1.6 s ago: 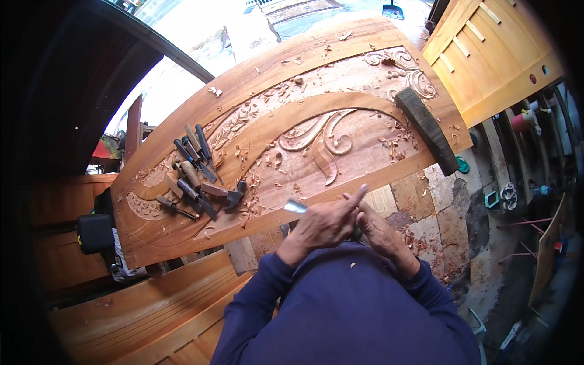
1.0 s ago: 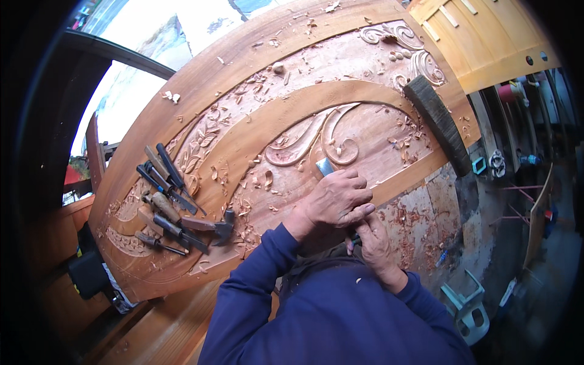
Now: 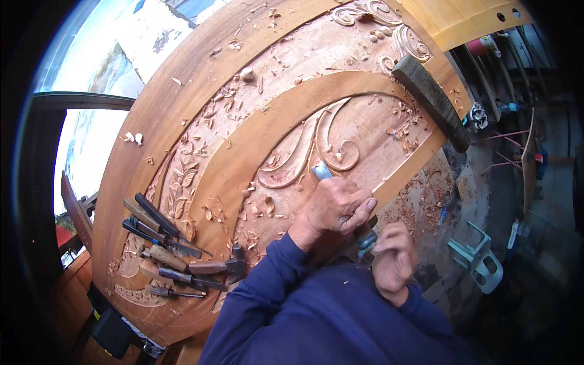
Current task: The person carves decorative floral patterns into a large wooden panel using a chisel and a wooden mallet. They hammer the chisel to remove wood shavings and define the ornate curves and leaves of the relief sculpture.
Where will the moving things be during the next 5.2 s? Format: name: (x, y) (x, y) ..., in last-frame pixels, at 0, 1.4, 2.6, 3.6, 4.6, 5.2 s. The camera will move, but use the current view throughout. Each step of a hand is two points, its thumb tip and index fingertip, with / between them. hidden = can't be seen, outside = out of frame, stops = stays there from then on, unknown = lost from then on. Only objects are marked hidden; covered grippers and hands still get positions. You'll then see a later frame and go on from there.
wide steel gouge chisel with wooden handle: (345, 206) (335, 201) (341, 241) (407, 206) (340, 247) (340, 244)
left hand: (370, 202)/(355, 207) (358, 198)/(342, 205) (352, 258)/(363, 245) (308, 210)/(297, 194) (367, 266)/(358, 255) (365, 262)/(354, 252)
right hand: (402, 254)/(379, 248) (384, 220)/(364, 220) (346, 265)/(355, 236) (412, 226)/(407, 202) (346, 263)/(342, 261) (343, 264)/(340, 257)

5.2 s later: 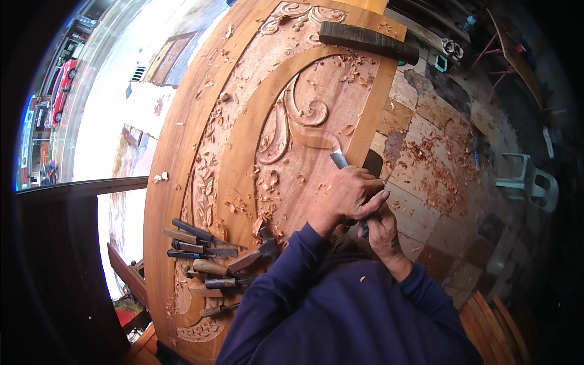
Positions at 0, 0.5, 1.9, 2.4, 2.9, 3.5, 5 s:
wide steel gouge chisel with wooden handle: (353, 192) (354, 192) (351, 177) (356, 189) (358, 186) (358, 178) (356, 160)
left hand: (384, 196)/(371, 194) (386, 195)/(371, 195) (375, 171)/(364, 181) (379, 188)/(366, 193) (378, 182)/(366, 187) (378, 173)/(367, 181) (378, 158)/(370, 167)
right hand: (366, 210)/(362, 207) (368, 210)/(363, 205) (393, 199)/(380, 197) (410, 221)/(396, 220) (391, 209)/(382, 208) (403, 201)/(392, 202) (396, 166)/(387, 170)

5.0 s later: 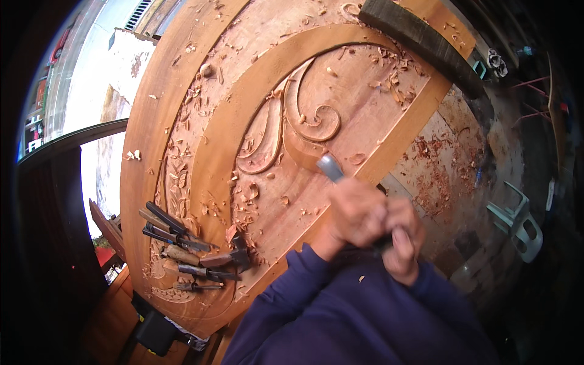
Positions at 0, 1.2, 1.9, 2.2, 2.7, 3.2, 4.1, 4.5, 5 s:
wide steel gouge chisel with wooden handle: (358, 201) (361, 234) (352, 212) (352, 211) (353, 210) (357, 205) (362, 196) (363, 192) (360, 184)
dark wooden block mallet: (422, 44) (429, 43) (425, 255) (383, 263) (399, 284) (406, 261) (432, 254) (444, 253) (425, 214)
left hand: (383, 211)/(370, 214) (379, 243)/(385, 237) (351, 238)/(372, 229) (354, 235)/(370, 227) (360, 231)/(370, 225) (365, 228)/(375, 219) (381, 210)/(383, 205) (389, 202)/(385, 201) (388, 194)/(384, 191)
right hand: (399, 234)/(387, 227) (438, 80)/(456, 48) (378, 260)/(395, 248) (356, 254)/(372, 254) (357, 254)/(374, 240) (360, 248)/(384, 233) (379, 243)/(399, 230) (397, 247)/(411, 235) (385, 229)/(403, 215)

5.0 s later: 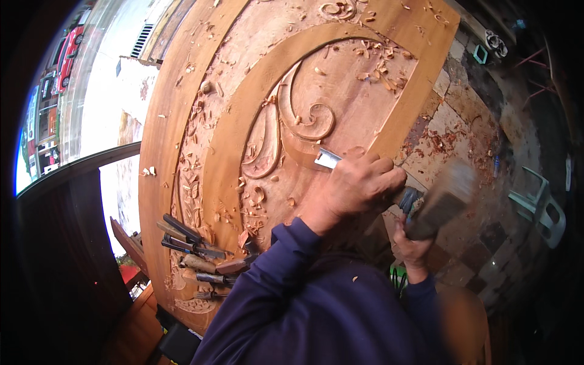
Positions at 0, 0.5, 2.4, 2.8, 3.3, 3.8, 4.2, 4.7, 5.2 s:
wide steel gouge chisel with wooden handle: (365, 178) (371, 173) (371, 167) (366, 163) (366, 165) (359, 166) (360, 168) (349, 171) (343, 171)
dark wooden block mallet: (440, 204) (454, 205) (449, 178) (452, 175) (440, 181) (457, 203) (441, 207) (438, 218) (415, 195)
left hand: (395, 185)/(389, 182) (401, 173)/(395, 174) (402, 164)/(395, 165) (396, 160)/(390, 159) (397, 165)/(389, 163) (386, 171)/(382, 168) (382, 177)/(378, 173) (370, 182)/(373, 178) (362, 187)/(365, 179)
right hand: (400, 225)/(417, 208) (411, 226)/(412, 211) (416, 211)/(424, 197) (417, 203)/(423, 192) (410, 211)/(421, 201) (408, 213)/(416, 204) (392, 218)/(402, 209) (386, 223)/(400, 213) (374, 218)/(405, 198)

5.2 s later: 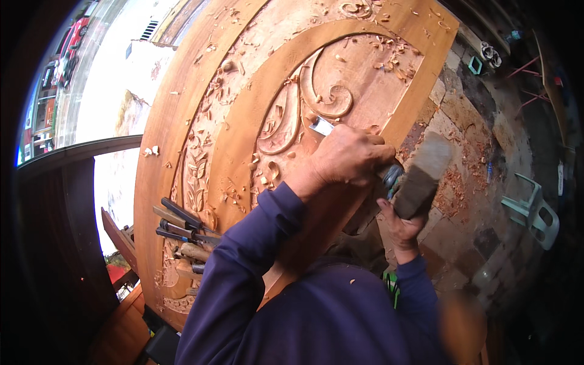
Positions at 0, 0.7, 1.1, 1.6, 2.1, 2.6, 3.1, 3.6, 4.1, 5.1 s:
wide steel gouge chisel with wooden handle: (356, 151) (360, 173) (356, 154) (348, 151) (347, 156) (340, 157) (330, 165) (332, 161) (327, 158) (318, 223)
dark wooden block mallet: (422, 178) (446, 233) (458, 230) (393, 202) (404, 241) (390, 250) (370, 239) (370, 242) (368, 257) (395, 49)
left hand: (373, 167)/(377, 158) (375, 188)/(380, 183) (370, 171)/(375, 160) (362, 174)/(368, 163) (359, 178)/(364, 167) (349, 184)/(352, 170) (335, 192)/(344, 181) (330, 188)/(342, 173) (322, 185)/(334, 174) (350, 224)/(358, 192)
right hand: (383, 202)/(412, 181) (396, 221)/(417, 207) (404, 214)/(424, 196) (392, 196)/(418, 177) (391, 194)/(424, 195) (380, 196)/(407, 197) (378, 203)/(400, 197) (381, 201)/(406, 200) (372, 203)/(392, 203) (387, 133)/(398, 88)

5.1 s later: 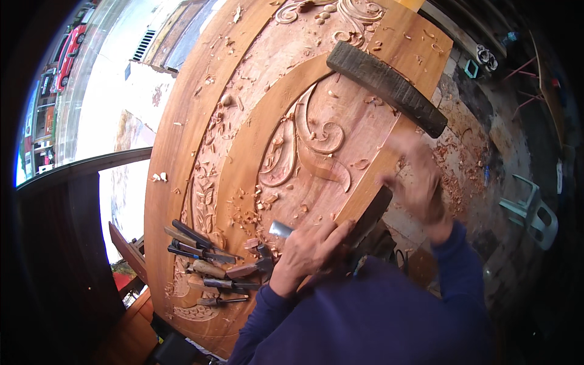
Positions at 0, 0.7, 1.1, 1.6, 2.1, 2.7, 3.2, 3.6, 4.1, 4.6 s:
wide steel gouge chisel with wooden handle: (315, 246) (328, 190) (325, 188) (324, 188) (320, 189) (317, 215) (375, 200) (308, 89) (271, 110) (273, 117)
left hand: (343, 246)/(350, 221) (349, 192)/(344, 183) (344, 188)/(343, 185) (341, 188)/(340, 184) (338, 192)/(338, 185) (343, 224)/(338, 200) (374, 215)/(364, 188) (243, 145)/(241, 125) (222, 93)/(236, 73) (224, 91)/(226, 84)
right hand: (375, 173)/(387, 130) (346, 197)/(335, 199) (343, 194)/(332, 200) (345, 191)/(330, 190) (343, 194)/(330, 188) (343, 226)/(329, 212) (413, 194)/(399, 161) (289, 44)/(285, 34) (243, 75)/(240, 76) (236, 91)/(229, 91)

